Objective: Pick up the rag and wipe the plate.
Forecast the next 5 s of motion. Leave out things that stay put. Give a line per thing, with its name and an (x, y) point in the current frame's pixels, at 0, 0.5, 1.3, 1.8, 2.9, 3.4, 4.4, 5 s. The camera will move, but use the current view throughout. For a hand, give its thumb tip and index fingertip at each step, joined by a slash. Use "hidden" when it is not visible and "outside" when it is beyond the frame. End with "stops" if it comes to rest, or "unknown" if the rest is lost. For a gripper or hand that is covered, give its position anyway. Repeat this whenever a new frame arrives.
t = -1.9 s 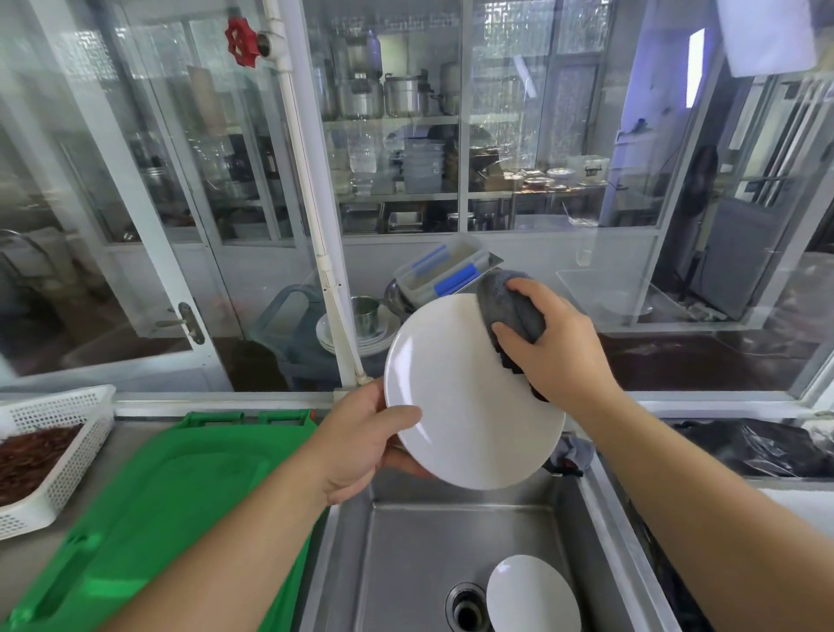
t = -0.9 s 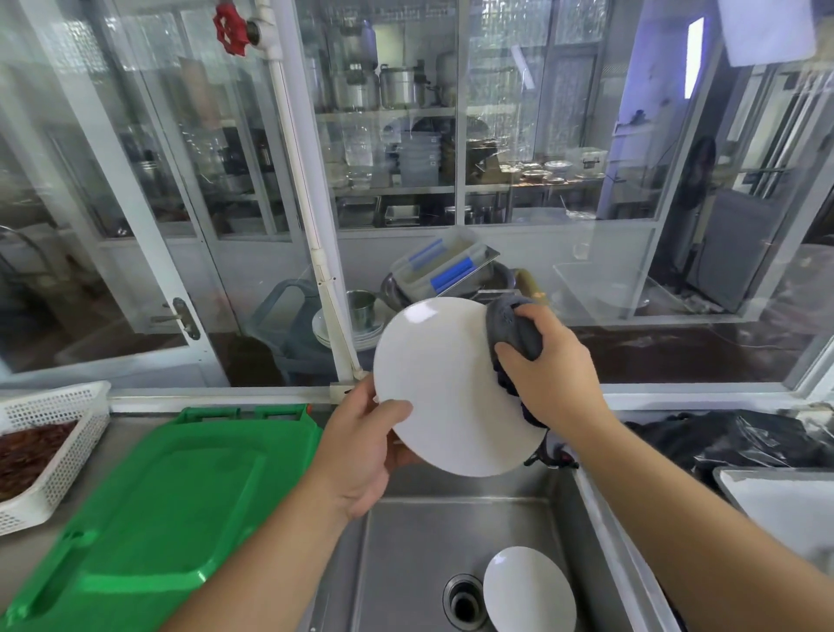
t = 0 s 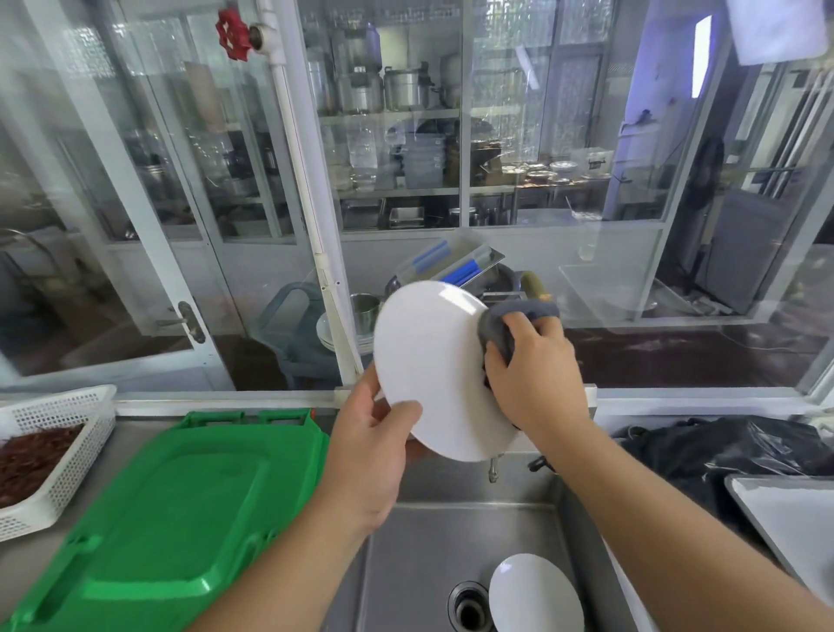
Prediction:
white round plate: (448, 370) (446, 355) (471, 404) (480, 404) (443, 421) (463, 435) (458, 412) (473, 443)
dark gray rag: (509, 330) (467, 416) (525, 434) (542, 468) (531, 390) (378, 389) (530, 384) (438, 330)
left hand: (419, 411)/(417, 361) (419, 399)/(420, 329) (437, 450)/(480, 392) (462, 467)/(458, 392) (411, 432)/(415, 409) (422, 455)/(438, 435) (430, 403)/(429, 373) (445, 428)/(453, 402)
right hand: (493, 344)/(504, 323) (458, 404)/(465, 396) (505, 374)/(485, 378) (534, 394)/(503, 383) (523, 343)/(514, 354) (382, 434)/(377, 406) (509, 341)/(510, 345) (442, 369)/(430, 332)

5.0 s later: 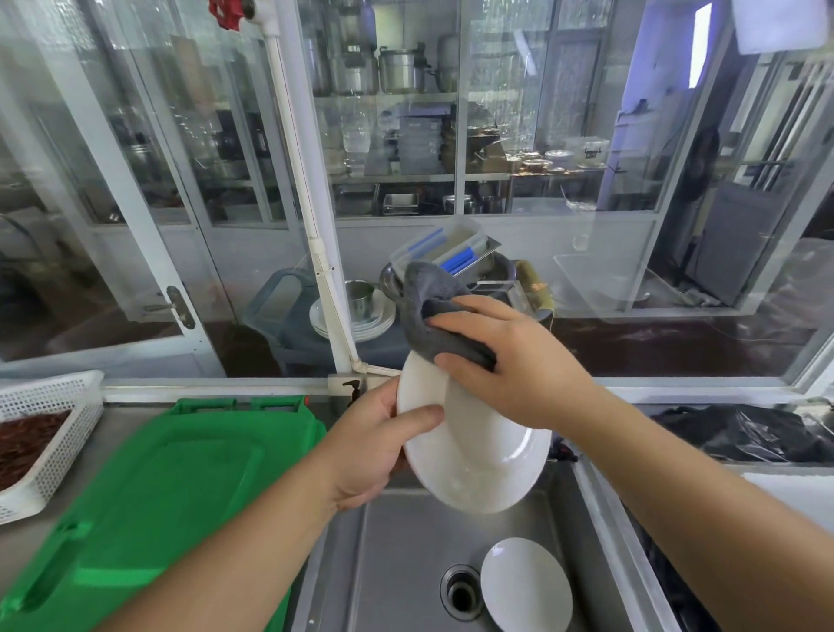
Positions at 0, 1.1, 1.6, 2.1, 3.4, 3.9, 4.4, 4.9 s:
white round plate: (474, 430) (461, 401) (425, 349) (424, 358) (432, 370) (409, 346) (415, 360) (428, 395)
dark gray rag: (439, 315) (530, 364) (498, 393) (510, 365) (513, 358) (458, 362) (480, 318) (443, 348)
left hand: (446, 415)/(454, 389) (418, 394)/(426, 371) (422, 374)/(428, 346) (389, 353)/(382, 327) (398, 365)/(404, 343) (400, 359)/(408, 341) (404, 371)/(407, 344) (416, 399)/(424, 382)
right hand: (444, 355)/(431, 318) (512, 340)/(508, 328) (490, 360)/(485, 363) (493, 348)/(496, 332) (502, 339)/(503, 324) (439, 381)/(439, 369) (464, 332)/(472, 311) (429, 370)/(430, 347)

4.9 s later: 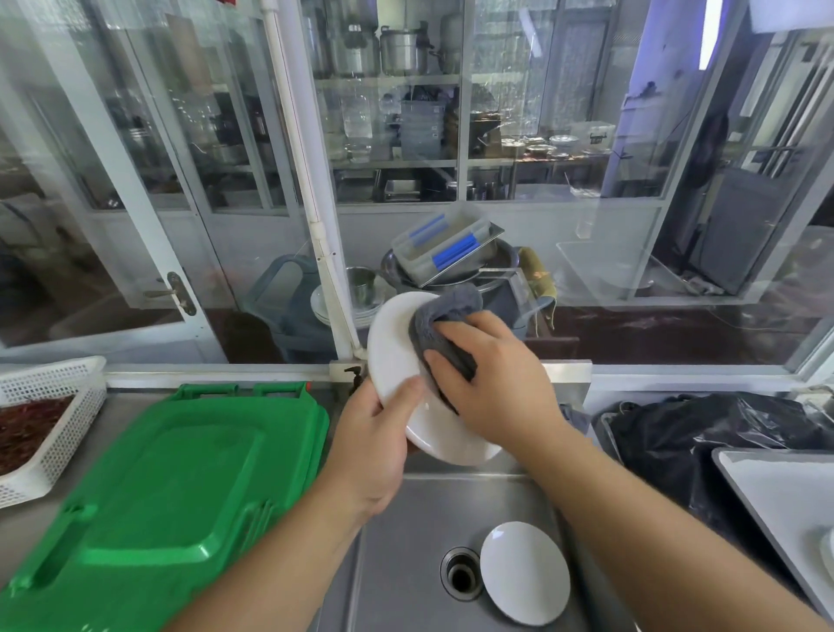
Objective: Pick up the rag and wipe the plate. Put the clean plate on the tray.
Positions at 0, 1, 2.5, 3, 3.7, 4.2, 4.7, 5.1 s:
white round plate: (430, 379) (453, 365) (531, 440) (594, 521) outside hidden outside outside
dark gray rag: (446, 332) (493, 406) (628, 513) (737, 609) outside hidden hidden outside
left hand: (419, 383)/(426, 366) (428, 420)/(462, 362) (447, 439)/(461, 419) (511, 481)/(530, 471) outside outside outside outside
right hand: (431, 354)/(433, 331) (513, 320)/(457, 362) (604, 427)/(572, 430) (686, 557)/(694, 546) outside unknown

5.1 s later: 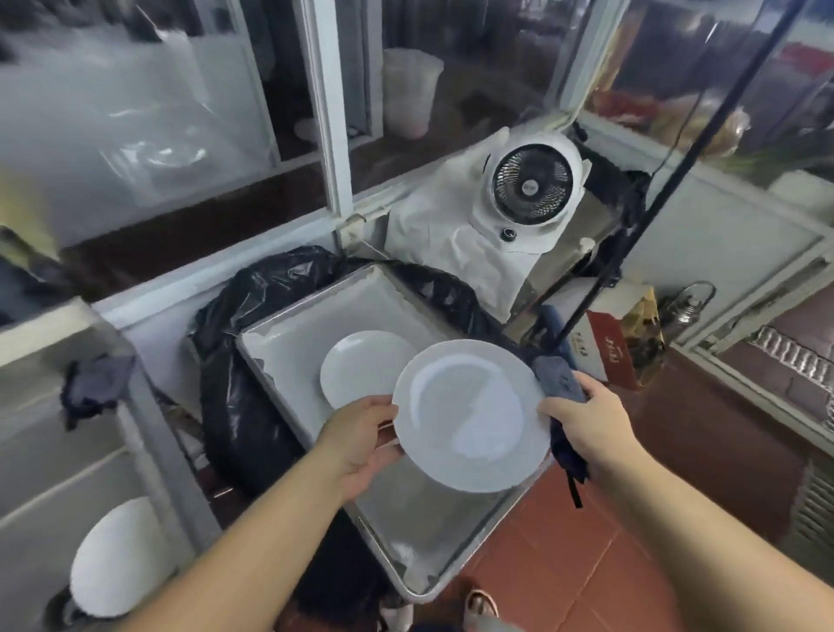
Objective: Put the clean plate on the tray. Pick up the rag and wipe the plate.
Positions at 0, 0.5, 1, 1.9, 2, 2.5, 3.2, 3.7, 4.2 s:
white round plate: (472, 416) (401, 387) (380, 383) (373, 386) (372, 388) (373, 384) (364, 374) stops
dark gray rag: (562, 404) (453, 338) (417, 327) (401, 328) (400, 329) (406, 325) (403, 327) (313, 458) outside
left hand: (403, 415)/(409, 406) (352, 407)/(358, 392) (338, 404)/(351, 385) (329, 406)/(341, 417) (329, 408)/(343, 415) (329, 405)/(346, 412) (333, 431)/(337, 436) outside outside
right hand: (547, 413)/(541, 383) (450, 350)/(445, 341) (419, 338)/(406, 327) (411, 340)/(407, 339) (409, 340)/(401, 338) (412, 336)/(406, 334) (416, 341)/(403, 336) (332, 469)/(299, 464) outside

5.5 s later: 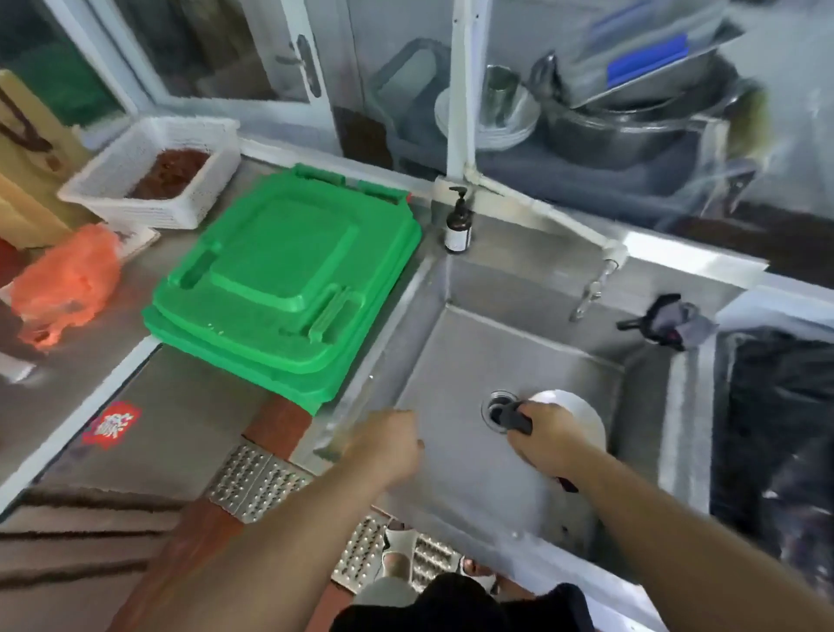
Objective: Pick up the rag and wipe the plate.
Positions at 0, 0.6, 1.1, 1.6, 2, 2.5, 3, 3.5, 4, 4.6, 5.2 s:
dark gray rag: (515, 418) (596, 479) (591, 459) (589, 456) (593, 453) (600, 466) (606, 474) (591, 398) (655, 231) (739, 90) (568, 207)
white round plate: (573, 417) (573, 417) (573, 417) (573, 417) (564, 426) (556, 424) (526, 412) (524, 369) (627, 320) (652, 224) (573, 137)
left hand: (417, 439)/(408, 433) (491, 430)/(487, 422) (520, 426)/(512, 424) (521, 418)/(517, 422) (520, 421)/(520, 422) (512, 423)/(521, 421) (498, 417)/(501, 404) (479, 369)/(491, 351) (565, 342)/(592, 291) (576, 272)/(606, 195) (516, 209)/(526, 117)
right hand: (516, 430)/(529, 440) (589, 471)/(587, 471) (583, 457)/(588, 454) (581, 454)/(591, 456) (585, 452)/(595, 451) (589, 463)/(597, 466) (592, 467)/(601, 471) (587, 393)/(588, 380) (643, 268)/(646, 234) (698, 151)/(714, 125) (542, 234)/(555, 228)

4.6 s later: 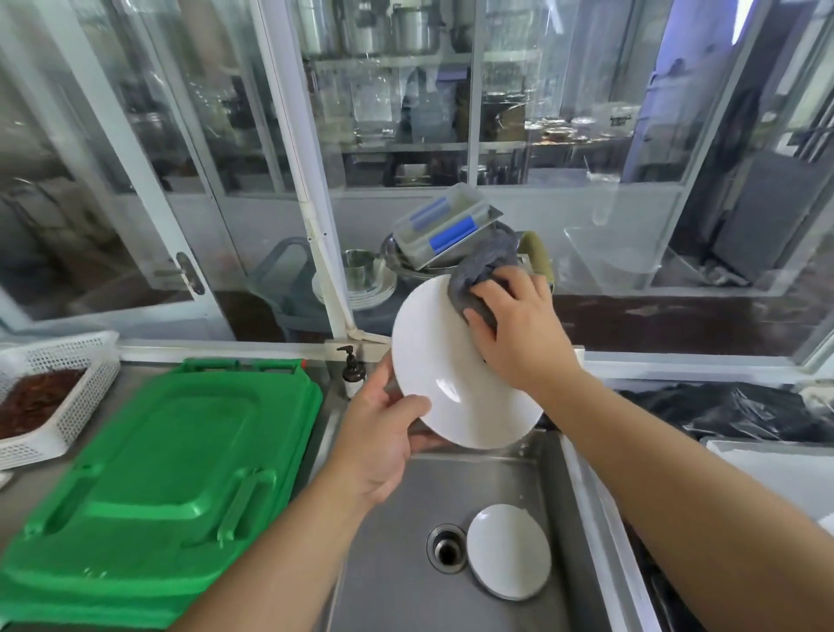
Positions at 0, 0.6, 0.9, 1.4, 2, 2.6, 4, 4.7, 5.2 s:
dark gray rag: (482, 278) (408, 366) (389, 290) (383, 335) (460, 266) (471, 299) (469, 261) (482, 341) (483, 271)
white round plate: (465, 364) (397, 323) (426, 355) (390, 316) (393, 313) (411, 343) (423, 338) (414, 323) (424, 332)
left hand: (431, 408)/(430, 353) (375, 375)/(362, 318) (390, 399)/(385, 340) (363, 371)/(356, 318) (364, 372)/(350, 306) (364, 340)/(360, 304) (364, 339)/(375, 291) (395, 358)/(370, 299) (366, 340)/(371, 285)
right hand: (476, 313)/(480, 296) (396, 389)/(406, 381) (382, 314)/(385, 295) (369, 355)/(373, 339) (442, 263)/(456, 240) (454, 283)/(464, 259) (454, 271)/(462, 230) (476, 317)/(497, 301) (463, 274)/(483, 233)

